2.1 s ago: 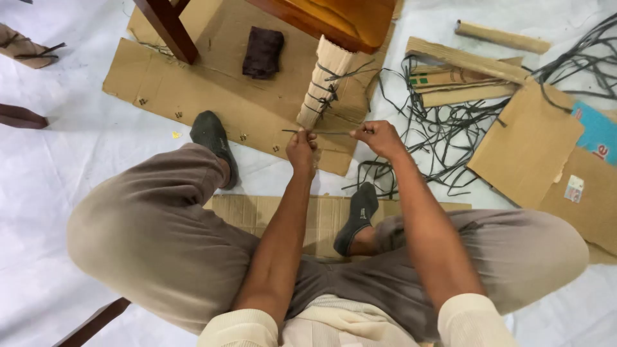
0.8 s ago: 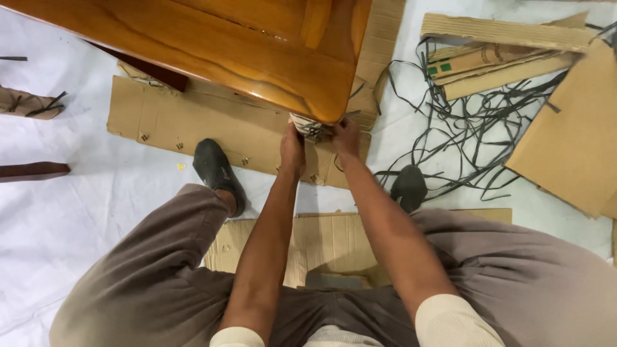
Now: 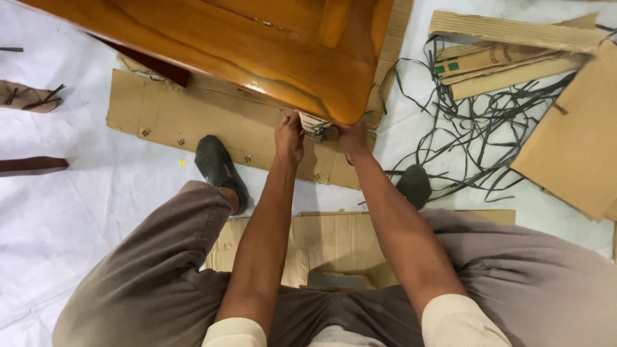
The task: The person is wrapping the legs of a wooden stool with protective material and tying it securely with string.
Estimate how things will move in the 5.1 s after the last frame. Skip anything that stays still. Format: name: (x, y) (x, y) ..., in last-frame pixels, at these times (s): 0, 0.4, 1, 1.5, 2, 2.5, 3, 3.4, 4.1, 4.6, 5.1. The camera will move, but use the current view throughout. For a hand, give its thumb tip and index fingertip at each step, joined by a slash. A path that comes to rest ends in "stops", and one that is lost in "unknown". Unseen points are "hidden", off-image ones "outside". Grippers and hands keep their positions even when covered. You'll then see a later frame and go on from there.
black tying string: (326, 140) (305, 124) (308, 131) (308, 134) (310, 137) (313, 144) (312, 148) (314, 146) (311, 142) stops
left hand: (296, 110)/(298, 113) (294, 125)/(295, 125) (295, 130)/(298, 133) (299, 137)/(299, 140) (300, 143)/(301, 147) (311, 147)/(308, 145) (312, 146)/(315, 146) (313, 150)/(316, 146) (310, 150)/(310, 143) (308, 142)/(307, 143) (304, 136)/(309, 142)
right hand: (333, 122)/(335, 113) (340, 123)/(337, 120) (337, 125)/(336, 120) (336, 130)/(336, 130) (339, 136)/(339, 134) (319, 150)/(319, 146) (312, 161)/(311, 159) (319, 148)/(321, 146) (313, 145)/(315, 138) stops

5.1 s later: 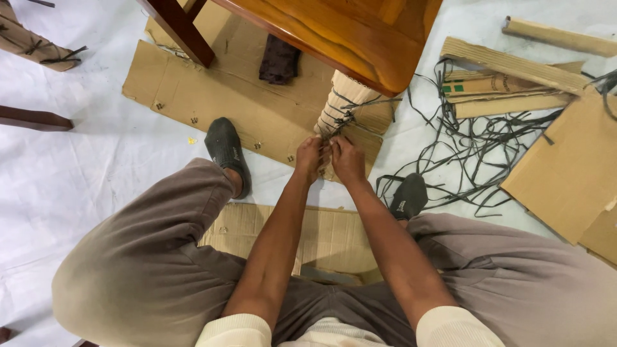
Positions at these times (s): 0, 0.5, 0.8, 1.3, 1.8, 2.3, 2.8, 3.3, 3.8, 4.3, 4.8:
left hand: (319, 135)/(323, 142) (323, 137)/(324, 140) (324, 139)/(324, 141) (323, 136)/(324, 141) (325, 145)/(330, 136) (322, 142)/(318, 140) (314, 137)/(311, 137) (316, 136)/(313, 137) (316, 141)/(321, 137) (320, 144)/(325, 141) (314, 135)/(320, 132)
right hand: (333, 142)/(332, 139) (331, 141)/(332, 142) (331, 142)/(329, 143) (330, 143)/(331, 143) (329, 142)/(330, 146) (334, 142)/(336, 139) (340, 136)/(342, 135) (346, 134)/(348, 130) (343, 137)/(344, 134) (342, 141)/(341, 138) (345, 134)/(345, 131)

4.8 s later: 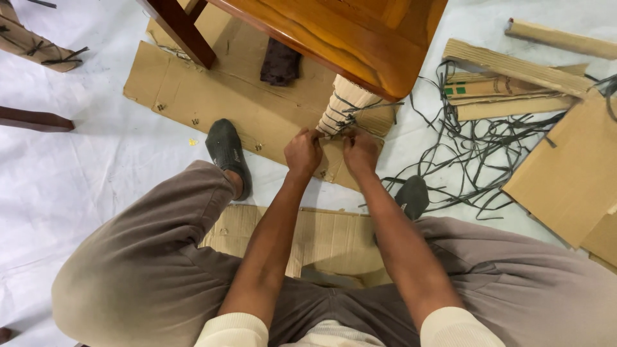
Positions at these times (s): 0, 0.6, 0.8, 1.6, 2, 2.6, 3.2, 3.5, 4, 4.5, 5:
left hand: (316, 138)/(322, 136) (324, 150)/(327, 146) (326, 149)/(325, 147) (327, 133)/(323, 134) (326, 132)/(324, 133) (325, 132)/(323, 133) (326, 132)/(324, 134) (327, 133)/(325, 136) (329, 134)/(329, 133) (329, 131)/(327, 133) (334, 133)/(329, 130)
right hand: (347, 137)/(347, 135) (334, 143)/(331, 138) (334, 143)/(332, 136) stops

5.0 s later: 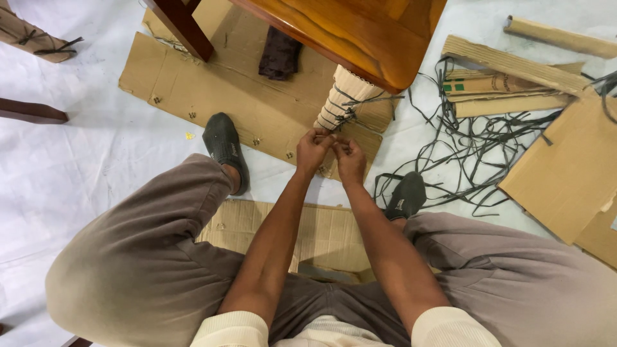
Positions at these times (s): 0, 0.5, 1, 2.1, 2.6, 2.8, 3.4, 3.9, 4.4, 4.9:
left hand: (333, 136)/(327, 133) (322, 130)/(323, 133) (327, 132)/(319, 127) (326, 140)/(325, 137) (327, 137)/(324, 138) (310, 125)/(319, 129) (325, 127)/(323, 130) (325, 127)/(324, 131) (323, 127)/(323, 134) (325, 134)/(327, 133)

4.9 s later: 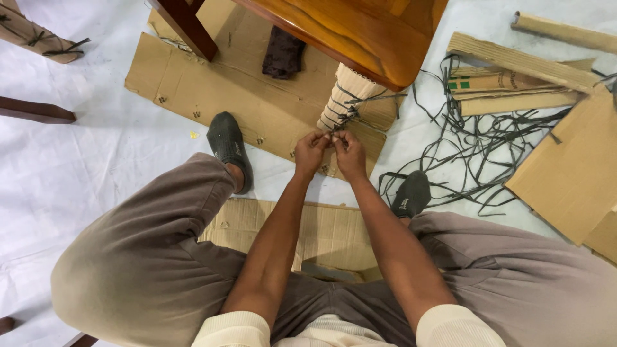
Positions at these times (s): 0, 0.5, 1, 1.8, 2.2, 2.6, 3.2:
left hand: (328, 136)/(330, 135) (329, 135)/(331, 135) (329, 134)/(328, 133) (325, 128)/(322, 128) (323, 123)/(321, 127) stops
right hand: (334, 138)/(335, 135) (335, 139)/(335, 135) (335, 139)/(336, 137) (344, 136)/(346, 134) (349, 135)/(352, 136) (343, 143)/(346, 144) (341, 147)/(344, 148)

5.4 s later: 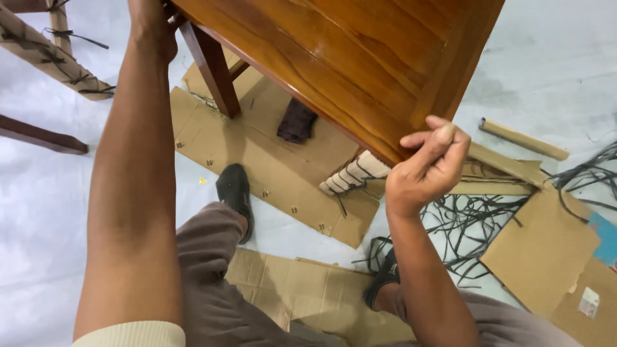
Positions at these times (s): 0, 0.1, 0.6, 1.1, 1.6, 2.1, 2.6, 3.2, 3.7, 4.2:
wooden stool: (347, 63) (341, 67) (356, 54) (368, 54) (368, 63) (366, 73) (367, 65) (340, 23) (349, 39) (353, 60)
black tying string: (336, 196) (333, 192) (353, 175) (386, 162) (406, 168) (405, 169) (406, 158) (395, 104) (406, 91) hidden
large flattened cardboard sheet with staples: (280, 159) (280, 159) (294, 135) (320, 131) (326, 145) (324, 155) (325, 145) (320, 104) (325, 115) (322, 121)
right hand: (444, 131)/(430, 129) (438, 134)/(426, 133) (486, 92)/(470, 84) (539, 59)/(521, 52) (567, 71)/(547, 65) (515, 95)/(533, 86) (470, 92)/(496, 75) (458, 12)/outside (494, 2)/outside (479, 36)/(472, 32)

